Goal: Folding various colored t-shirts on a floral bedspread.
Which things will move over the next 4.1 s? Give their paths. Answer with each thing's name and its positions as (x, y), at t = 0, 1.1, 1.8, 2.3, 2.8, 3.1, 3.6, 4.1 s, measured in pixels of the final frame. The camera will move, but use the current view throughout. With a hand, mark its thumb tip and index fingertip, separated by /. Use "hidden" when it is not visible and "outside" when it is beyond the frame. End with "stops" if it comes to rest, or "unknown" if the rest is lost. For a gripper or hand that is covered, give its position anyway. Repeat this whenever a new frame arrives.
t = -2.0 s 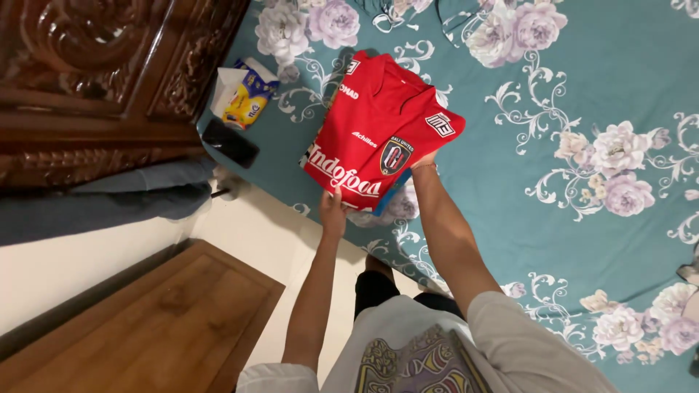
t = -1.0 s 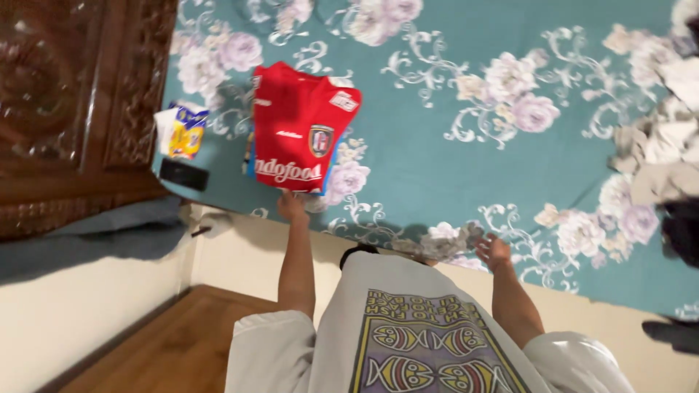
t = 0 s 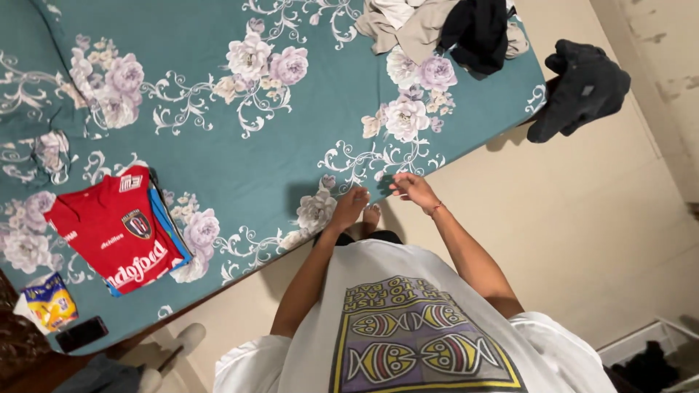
black t-shirt with gold print: (476, 33) (459, 58) (439, 46) (407, 50) (332, 28) (337, 88) (351, 146) (354, 152)
left hand: (368, 196)/(365, 190) (398, 138)/(397, 135) (518, 23)/outside outside (252, 42)/(254, 17) (288, 147)/(295, 134) (328, 194)/(323, 187) (323, 184)/(317, 170)
right hand: (397, 180)/(392, 179) (482, 71)/(493, 57) outside outside unknown

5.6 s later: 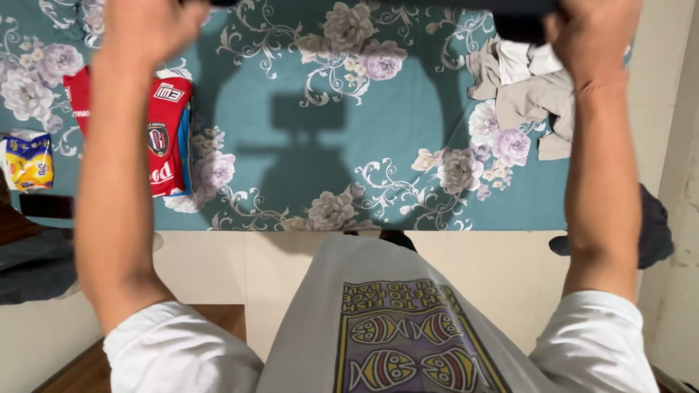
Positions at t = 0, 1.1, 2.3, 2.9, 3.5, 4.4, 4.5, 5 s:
black t-shirt with gold print: (508, 13) (359, 157) (354, 164) (347, 170) (354, 184) (352, 192) stops
left hand: (190, 23)/(196, 8) (301, 216)/(280, 209) (281, 76)/(257, 53) (260, 80)/(259, 84) (265, 174)/(257, 171) (266, 211)/(266, 206) (261, 215)/(264, 210) (257, 219)/(263, 212)
right hand: (556, 33)/(542, 17) (444, 201)/(458, 198) (423, 98)/(426, 78) (431, 107)/(436, 106) (440, 157)/(443, 156) (435, 178)/(438, 175) (436, 179)/(439, 176) (419, 175)/(427, 161)

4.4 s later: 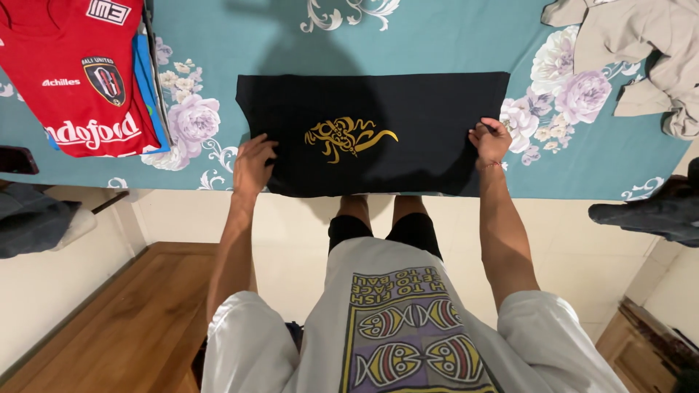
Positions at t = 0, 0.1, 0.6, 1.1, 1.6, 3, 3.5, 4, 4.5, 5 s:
black t-shirt with gold print: (371, 133) (370, 132) (368, 133) (370, 139) (367, 139) (387, 123) (387, 123) (387, 123) (376, 121) (381, 127)
left hand: (271, 162)/(271, 157) (266, 167)/(269, 162) (261, 171)/(267, 164) (254, 116)/(248, 109) (252, 128)/(229, 120) (342, 99)/(311, 68) (375, 113)/(354, 77) (262, 138)/(230, 128) (302, 182)/(294, 187) (293, 183)/(294, 184)
right hand: (479, 122)/(482, 118) (480, 123)/(483, 119) (463, 121)/(477, 104) (306, 141)/(311, 144) (394, 130)/(396, 129) (514, 97)/(547, 88) (423, 108)/(445, 77) (514, 136)/(545, 126) (466, 174)/(472, 179) (482, 179)/(481, 179)

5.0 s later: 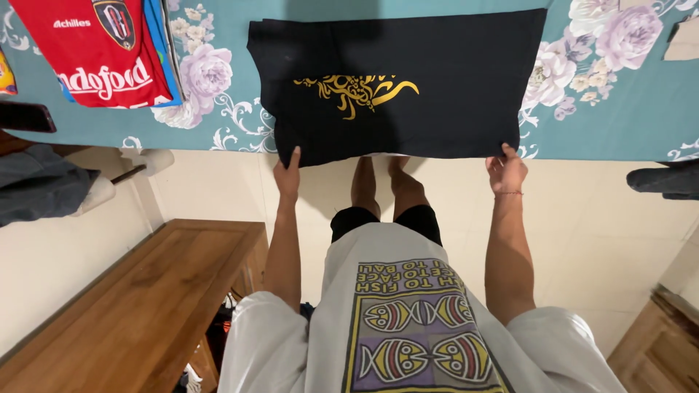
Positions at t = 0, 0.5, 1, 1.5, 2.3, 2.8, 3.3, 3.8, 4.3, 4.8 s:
black t-shirt with gold print: (393, 87) (386, 79) (382, 65) (381, 63) (391, 48) (391, 48) (397, 61) (433, 39) (463, 37) (485, 39)
left hand: (297, 148)/(298, 151) (257, 110)/(266, 122) (286, 86)/(283, 88) (277, 91)/(267, 92) (320, 85)/(294, 59) (279, 97)/(254, 100) (292, 106)/(290, 104) (337, 77)/(327, 64) (491, 83)/(481, 71) (534, 98)/(536, 66)
right hand: (505, 144)/(504, 145) (526, 107)/(522, 112) (493, 82)/(498, 78) (428, 92)/(429, 91) (399, 82)/(416, 41) (454, 58)/(490, 35) (456, 72)/(480, 40) (356, 48)/(335, 12) (468, 65)/(464, 45) (544, 68)/(525, 42)

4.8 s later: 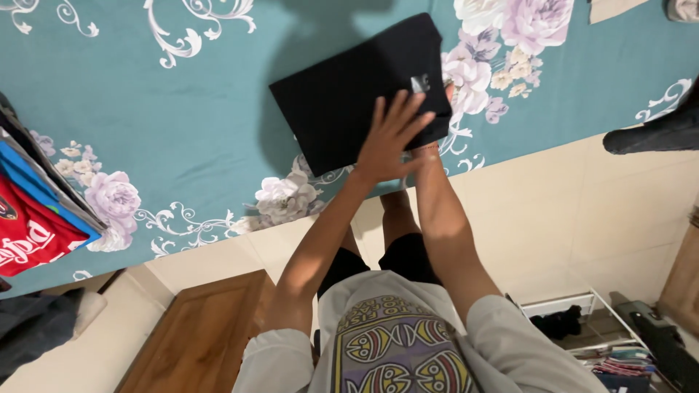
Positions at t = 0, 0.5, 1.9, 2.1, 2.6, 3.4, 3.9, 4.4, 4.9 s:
black t-shirt with gold print: (360, 96) (364, 94) (355, 107) (355, 107) (355, 105) (374, 105) (380, 112) (352, 162) (127, 246)
left hand: (425, 151)/(414, 119) (313, 137)/(292, 133) (332, 172)/(333, 170) (330, 173)/(333, 171) (341, 149)/(319, 125) (315, 114)/(290, 112) (323, 125)/(322, 123) (314, 179)/(331, 178) (91, 293)/(109, 280)
right hand: (446, 88)/(417, 68) (468, 82)/(428, 69) (437, 139)/(437, 132) (437, 144)/(438, 136) (392, 137)/(399, 104) (341, 139)/(337, 101) (436, 137)/(470, 117) (411, 137)/(389, 132) (157, 196)/(144, 154)

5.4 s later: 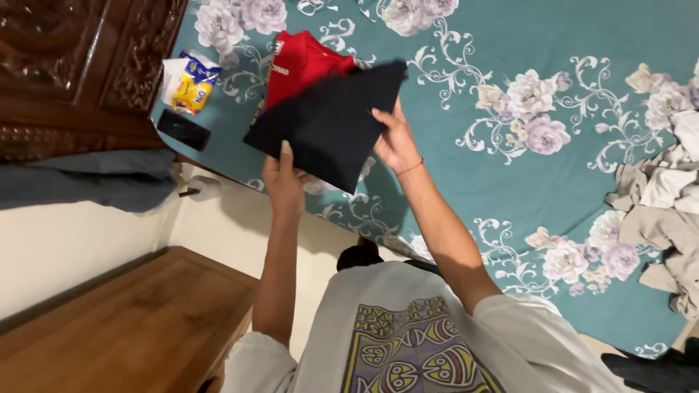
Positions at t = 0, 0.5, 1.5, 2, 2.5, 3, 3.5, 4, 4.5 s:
black t-shirt with gold print: (328, 122) (308, 103) (334, 116) stops
left hand: (287, 146)/(296, 146) (279, 153)/(279, 152) (372, 192)/(372, 191) (468, 225)/(462, 222) (495, 266)/(491, 262) (528, 270)/(523, 266) (580, 270)/(575, 269) (653, 235)/(647, 233) (678, 216)/(662, 211)
right hand: (374, 114)/(383, 81) (337, 126)/(345, 115) (473, 222)/(472, 215) (552, 289)/(546, 281) (579, 340)/(574, 333) (607, 351)/(601, 342) (648, 332)/(639, 324) (678, 298)/(669, 289) (663, 279)/(654, 271)

